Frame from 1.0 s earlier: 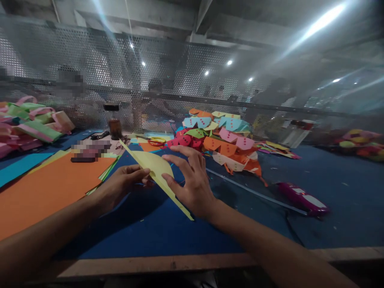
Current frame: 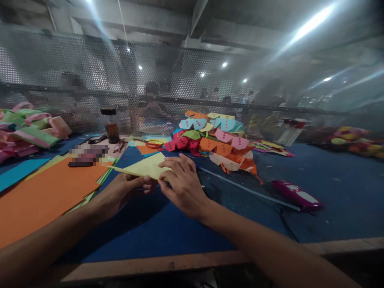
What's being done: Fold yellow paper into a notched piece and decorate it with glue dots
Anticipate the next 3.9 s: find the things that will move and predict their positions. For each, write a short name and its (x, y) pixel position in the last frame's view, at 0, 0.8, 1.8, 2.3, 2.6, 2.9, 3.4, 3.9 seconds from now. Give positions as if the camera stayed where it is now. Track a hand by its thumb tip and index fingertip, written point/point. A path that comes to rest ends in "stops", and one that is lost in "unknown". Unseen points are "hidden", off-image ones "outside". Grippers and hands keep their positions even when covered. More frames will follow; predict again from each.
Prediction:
folded yellow paper: (151, 167) (153, 165) (154, 167) (154, 168) (153, 168) (155, 165) (160, 161) (158, 162)
left hand: (153, 177)/(156, 178) (150, 174)/(152, 176) (142, 163)/(143, 169) (139, 161)/(142, 164) (137, 159)/(140, 161) (149, 171)/(148, 180) (157, 165)/(158, 172) (156, 165)/(153, 171)
right hand: (162, 178)/(160, 180) (160, 178)/(169, 157) (151, 186)/(159, 192) (152, 187)/(156, 192) (154, 187)/(156, 194) (154, 184)/(155, 189) (155, 179)/(157, 186) (172, 159)/(165, 180)

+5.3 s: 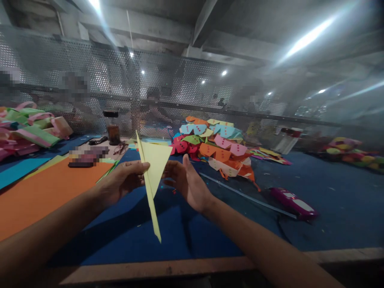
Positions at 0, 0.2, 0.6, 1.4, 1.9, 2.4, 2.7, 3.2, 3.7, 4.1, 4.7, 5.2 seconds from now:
folded yellow paper: (155, 166) (160, 173) (158, 178) (160, 180) (161, 180) (161, 179) (161, 179) (163, 177) (161, 173) (159, 178) stops
left hand: (154, 164)/(159, 167) (157, 172)/(159, 175) (160, 177)/(160, 181) (160, 178)/(161, 181) (160, 179)/(162, 181) (161, 180)/(163, 180) (161, 179)/(163, 180) (162, 180)/(161, 183) (158, 174)/(159, 178) (159, 175)/(159, 179) (161, 179)/(159, 182) (160, 181)/(161, 182)
right hand: (184, 154)/(162, 167) (180, 155)/(160, 167) (166, 167)/(155, 172) (160, 175)/(156, 175) (159, 174)/(160, 176) (158, 175)/(160, 176) (158, 175)/(160, 177) (157, 176)/(154, 167) (181, 156)/(164, 166) (165, 168)/(162, 174) (160, 174)/(162, 175) (160, 175)/(164, 176)

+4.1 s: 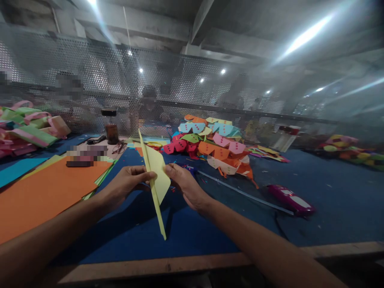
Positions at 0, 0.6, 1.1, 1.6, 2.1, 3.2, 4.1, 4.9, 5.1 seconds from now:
left hand: (158, 173)/(158, 178) (160, 178)/(158, 180) stops
right hand: (164, 166)/(160, 173) (158, 172)/(161, 173) (159, 174)/(163, 174) (160, 174)/(163, 174) (160, 173)/(162, 174) (159, 174)/(162, 176) (163, 169)/(165, 177) (155, 178)/(159, 180) (157, 177)/(158, 180)

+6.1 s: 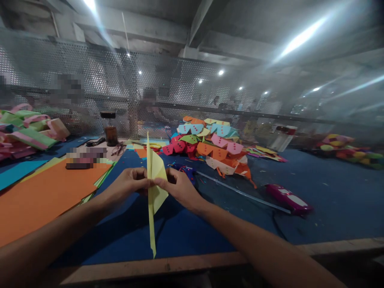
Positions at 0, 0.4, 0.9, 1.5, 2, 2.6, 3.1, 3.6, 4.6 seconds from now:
folded yellow paper: (157, 182) (157, 185) (157, 187) (154, 180) (153, 178) (156, 188) (156, 189) (145, 196) (148, 206)
left hand: (157, 183)/(152, 185) (158, 184)/(152, 186) (158, 187)/(152, 189) (155, 184)/(150, 183) (155, 177)/(149, 180) (157, 188)/(152, 190) (160, 186)/(150, 189) (149, 194)/(139, 195) (138, 195)/(142, 197)
right hand: (153, 180)/(158, 181) (159, 171)/(164, 186) (163, 167)/(169, 183) (156, 175)/(169, 191) (155, 177)/(165, 192) (157, 174)/(164, 186) (162, 167)/(167, 183) (173, 165)/(168, 186) (160, 197)/(163, 198)

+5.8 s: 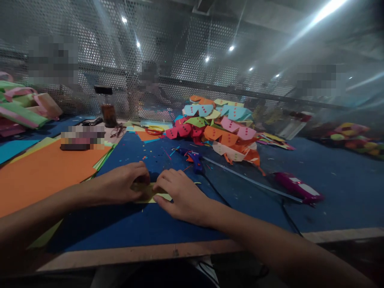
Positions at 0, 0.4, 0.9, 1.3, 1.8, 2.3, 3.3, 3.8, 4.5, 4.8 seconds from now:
left hand: (150, 191)/(146, 188) (149, 194)/(147, 188) (146, 195)/(145, 186) (135, 198)/(147, 186) (133, 199)/(146, 187) (145, 184)/(150, 180) (144, 182)/(139, 186) stops
right hand: (155, 198)/(156, 193) (154, 199)/(156, 190) (159, 199)/(155, 189) (165, 199)/(154, 191) (165, 188)/(158, 186) (165, 182)/(166, 182) (165, 179)/(165, 182) (165, 181)/(165, 183) (172, 136)/(169, 137) (152, 130)/(154, 128)

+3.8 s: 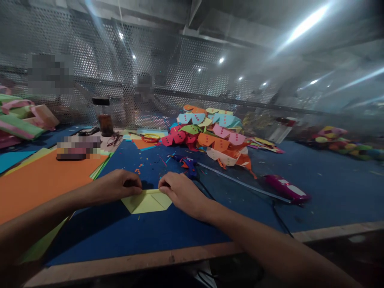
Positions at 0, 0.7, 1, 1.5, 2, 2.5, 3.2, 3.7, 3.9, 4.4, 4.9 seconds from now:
folded yellow paper: (148, 201) (149, 200) (151, 201) (152, 203) (151, 194) (137, 163) (135, 149) (140, 150) (142, 151) stops
red and yellow scissors: (148, 138) (148, 138) (148, 138) (148, 138) (152, 136) (188, 143) (182, 174) (178, 178) stops
left hand: (141, 189)/(138, 194) (138, 190)/(138, 194) (141, 190)/(137, 196) (137, 193)/(137, 199) (140, 186)/(134, 193) (132, 163)/(127, 166) (129, 149)/(123, 155) (131, 151)/(127, 158) (133, 152)/(129, 159) stops
right hand: (161, 188)/(161, 190) (166, 144)/(164, 145) (147, 138)/(150, 136) (150, 141)/(150, 138) (149, 136)/(152, 136) (180, 159)/(181, 159) (185, 188)/(185, 188) (179, 192)/(186, 190) stops

